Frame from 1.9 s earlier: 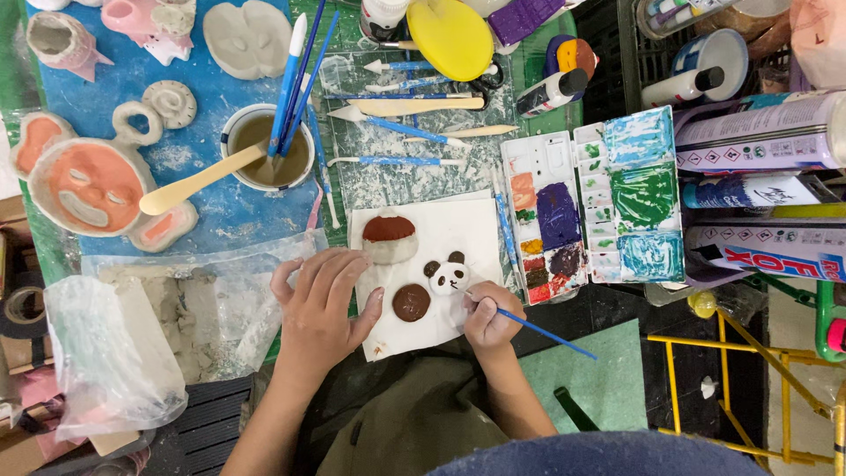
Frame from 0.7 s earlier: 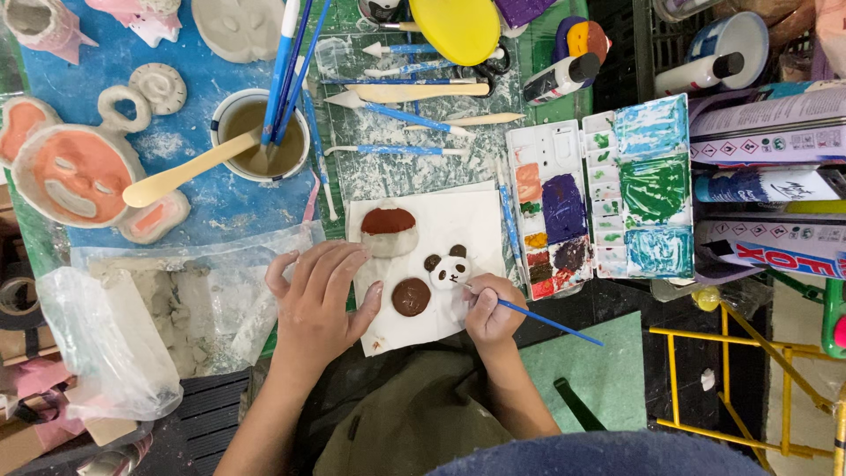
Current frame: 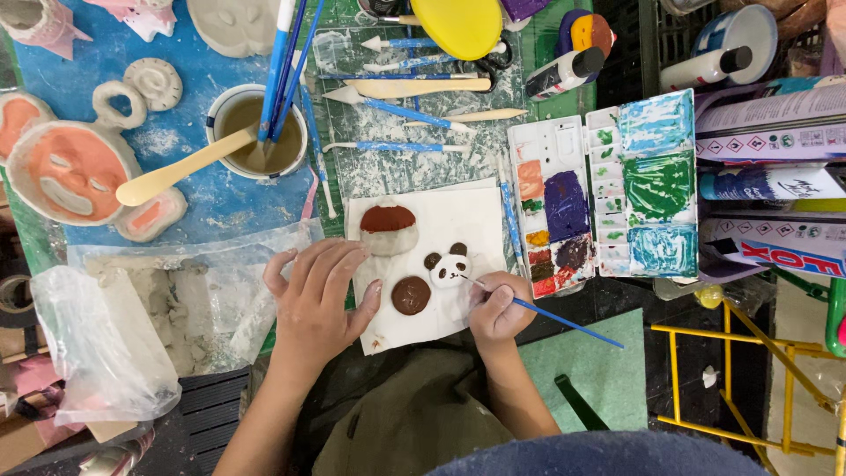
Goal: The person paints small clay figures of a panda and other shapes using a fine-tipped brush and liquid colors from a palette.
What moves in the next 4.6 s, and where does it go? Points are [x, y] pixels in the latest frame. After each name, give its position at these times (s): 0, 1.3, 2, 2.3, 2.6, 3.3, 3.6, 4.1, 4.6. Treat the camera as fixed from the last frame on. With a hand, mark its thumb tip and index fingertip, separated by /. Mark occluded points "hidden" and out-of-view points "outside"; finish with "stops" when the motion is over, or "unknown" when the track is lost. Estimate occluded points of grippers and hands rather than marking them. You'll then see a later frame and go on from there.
light blue fine-tipped brush: [542, 312] [539, 311] [528, 321] [528, 321] [527, 321] [541, 302] [540, 303] [538, 306] [571, 310]
right hand: [505, 285]/[490, 282] [499, 284]/[486, 281] [484, 289]/[479, 285] [482, 291]/[477, 286] [482, 291]/[476, 287] [496, 278]/[483, 279] [493, 278]/[480, 279] [495, 279]/[482, 281] [546, 298]/[525, 287]

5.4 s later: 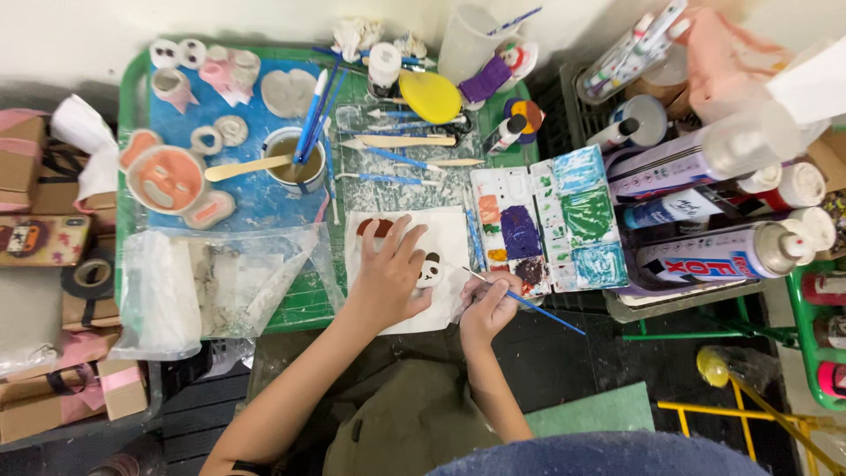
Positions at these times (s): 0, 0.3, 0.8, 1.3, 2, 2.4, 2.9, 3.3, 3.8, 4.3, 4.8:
clay panda face: [428, 270] [417, 269] [332, 267] [212, 272] [182, 124] [234, 112] [244, 156] [241, 180] [243, 178] [229, 171] [218, 211]
light blue fine-tipped brush: [525, 301] [531, 322] [522, 327] [508, 310] [470, 262] [468, 258] [467, 262] [466, 263] [467, 261] [471, 265] [492, 284]
left hand: [428, 290]/[412, 263] [417, 291]/[408, 258] [333, 287]/[317, 255] [225, 299]/[185, 256] [187, 147]/[161, 105] [236, 134]/[221, 84] [234, 183]/[233, 138] [234, 199]/[231, 167] [238, 196]/[236, 166] [227, 195]/[225, 156] [241, 225]/[182, 191]
right hand: [504, 282]/[490, 280] [501, 285]/[487, 284] [487, 279]/[476, 279] [480, 267]/[469, 267] [474, 255]/[464, 252] [474, 251]/[465, 248] [474, 253]/[465, 251] [468, 254]/[459, 254] [467, 253]/[457, 252] [469, 256]/[459, 255] [478, 267]/[468, 264]

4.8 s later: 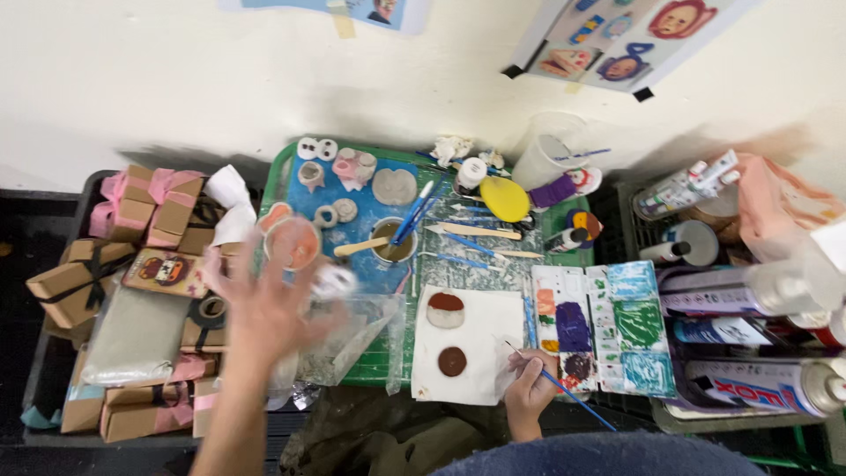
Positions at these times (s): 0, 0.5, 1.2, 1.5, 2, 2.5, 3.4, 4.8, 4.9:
clay panda face: [333, 282] [491, 330] [485, 322] stops
light blue fine-tipped brush: [558, 383] [619, 409] [530, 301] [411, 235] [407, 234] [407, 234] [407, 234] hidden hidden
dark blue paintbrush: [414, 216] [414, 216] [414, 216] [414, 216] [414, 216] [414, 216] [414, 216] [413, 204] [447, 207]
left hand: [347, 295]/[312, 263] [486, 352]/[483, 323] [415, 363]/[410, 337] [342, 382]/[331, 365] [345, 364]/[331, 345] [371, 338]/[360, 316] [375, 310]/[364, 288] stops
right hand: [536, 359]/[526, 353] [586, 375]/[583, 370] [521, 291]/[505, 288] [397, 244]/[408, 240] [427, 245]/[425, 225] [431, 190]/[434, 193] [431, 185]/[452, 163] [401, 218]/[410, 216] [429, 216]/[430, 213]

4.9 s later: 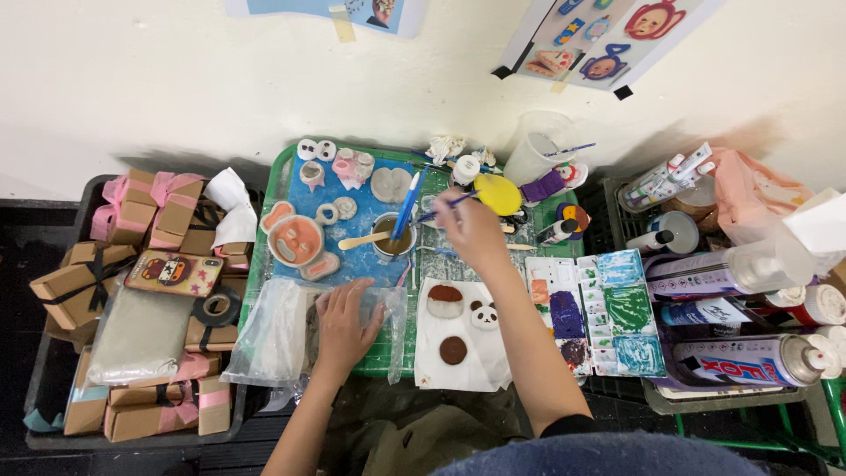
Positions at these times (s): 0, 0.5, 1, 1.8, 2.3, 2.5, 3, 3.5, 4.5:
dark blue paintbrush: [448, 205] [466, 218] [475, 218] [470, 246] [475, 250] [537, 264] [661, 427] [660, 442] [618, 405]
right hand: [432, 211]/[433, 209] [457, 216]/[453, 219] [471, 214]/[464, 220] [468, 242]/[459, 245] [477, 249]/[466, 249] [534, 263]/[519, 261] [652, 386]/[658, 389] [650, 410]/[659, 418] [601, 387]/[597, 379]

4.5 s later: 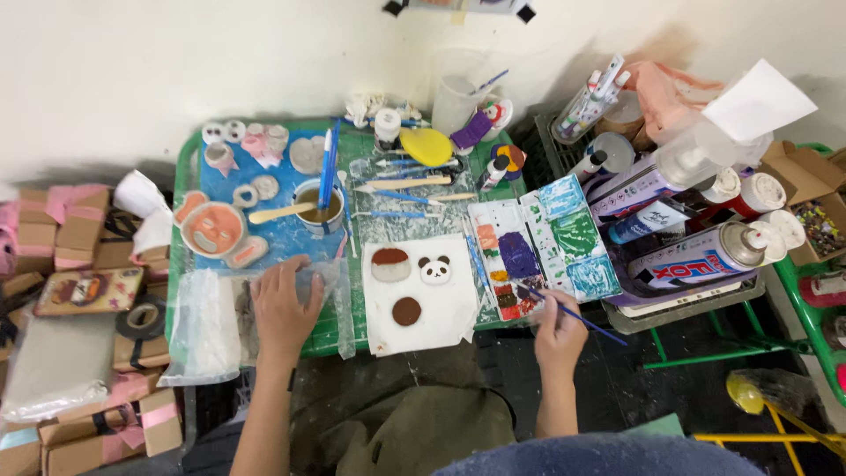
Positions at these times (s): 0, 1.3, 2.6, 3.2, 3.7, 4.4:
dark blue paintbrush: [571, 313] [565, 290] [444, 284] [491, 288] [597, 322] [610, 351]
left hand: [317, 278]/[303, 260] [318, 272]/[304, 253] [322, 274]/[310, 257] [322, 276]/[310, 259] [380, 286]/[369, 251] [379, 294]/[368, 256]
right hand: [552, 301]/[548, 294] [541, 280]/[533, 278] [422, 277]/[418, 275] [461, 275]/[451, 275] [594, 308]/[580, 300] [600, 335]/[583, 327]

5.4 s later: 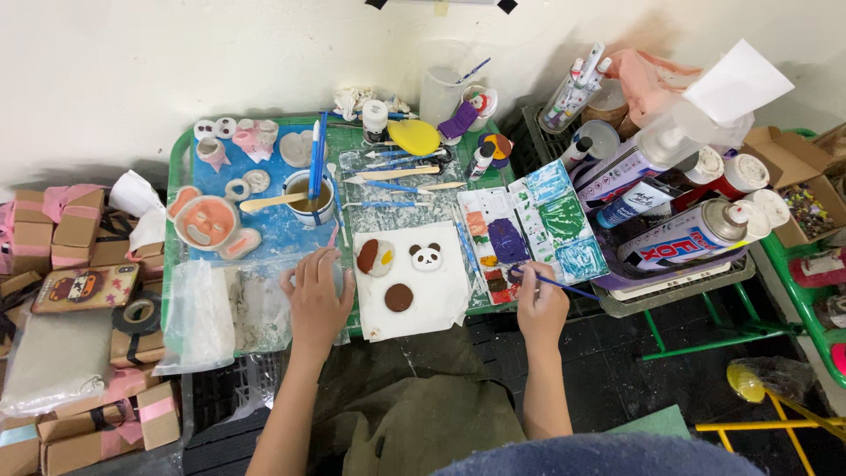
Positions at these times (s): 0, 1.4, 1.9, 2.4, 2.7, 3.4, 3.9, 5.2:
dark blue paintbrush: [550, 282] [423, 262] [421, 252] [420, 225] [411, 245] [448, 224] [572, 276] [547, 272]
left hand: [349, 273]/[336, 255] [365, 284]/[347, 244] [364, 284]/[353, 249] [364, 284]/[350, 247] [363, 283]/[348, 249] [364, 283]/[347, 248] [364, 282]/[346, 255] [363, 282]/[349, 256]
right hand: [529, 268]/[525, 266] [400, 258]/[403, 254] [392, 256]/[393, 261] [397, 235]/[396, 241] [388, 253]/[388, 254] [425, 226]/[417, 228] [552, 265]/[546, 263] [535, 261]/[527, 262]

